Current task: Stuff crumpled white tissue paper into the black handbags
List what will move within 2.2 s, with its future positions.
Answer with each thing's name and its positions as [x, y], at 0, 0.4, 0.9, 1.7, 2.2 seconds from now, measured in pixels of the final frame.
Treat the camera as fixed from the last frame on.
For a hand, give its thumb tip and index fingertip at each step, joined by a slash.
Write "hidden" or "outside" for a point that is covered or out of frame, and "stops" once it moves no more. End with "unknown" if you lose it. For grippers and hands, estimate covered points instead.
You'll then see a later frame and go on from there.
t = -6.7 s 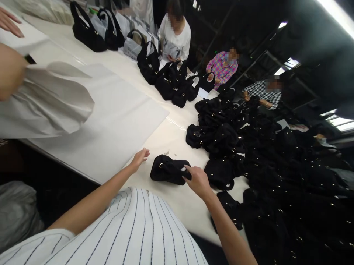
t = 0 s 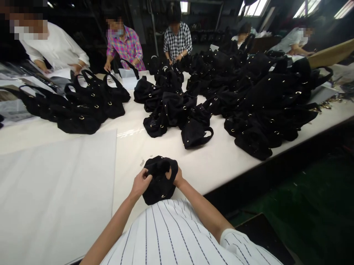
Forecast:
black handbag with gold rings: [160, 180] [159, 173] [149, 186] [129, 184] [90, 196]
left hand: [149, 177]/[148, 177] [144, 175]/[143, 166] [158, 187]/[162, 184] [144, 189]/[147, 174] [91, 224]/[95, 216]
right hand: [168, 171]/[166, 162] [175, 167]/[173, 159] [179, 171]/[180, 171] [167, 174]/[165, 161] outside/[36, 261]

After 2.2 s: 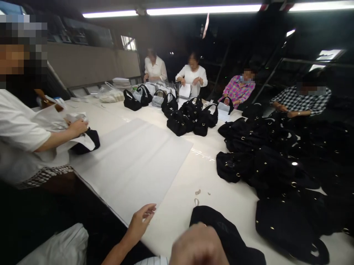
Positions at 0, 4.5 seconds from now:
white tissue paper sheet: [136, 166] [173, 174]
left hand: [153, 212]/[155, 206] [180, 195]/[184, 183]

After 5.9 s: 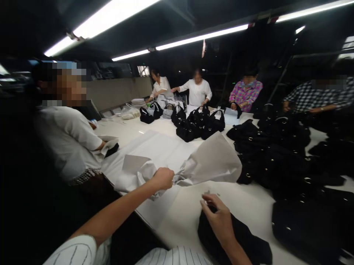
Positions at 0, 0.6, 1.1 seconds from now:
white tissue paper sheet: [180, 171] [244, 198] [247, 201]
left hand: [170, 183]/[171, 180] [196, 217]/[209, 189] [236, 199]/[235, 192]
right hand: [202, 202]/[202, 197] [231, 204]/[218, 185] [225, 204]/[219, 177]

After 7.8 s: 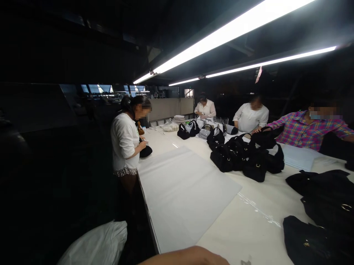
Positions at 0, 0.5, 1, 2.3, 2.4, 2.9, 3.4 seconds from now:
white tissue paper sheet: hidden outside [266, 257] outside outside outside outside

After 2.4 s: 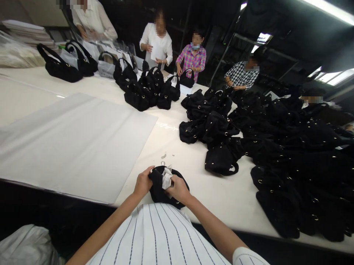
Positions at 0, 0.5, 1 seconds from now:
right hand: [166, 186]/[164, 180] [163, 187]/[157, 186] [153, 184]/[154, 183]

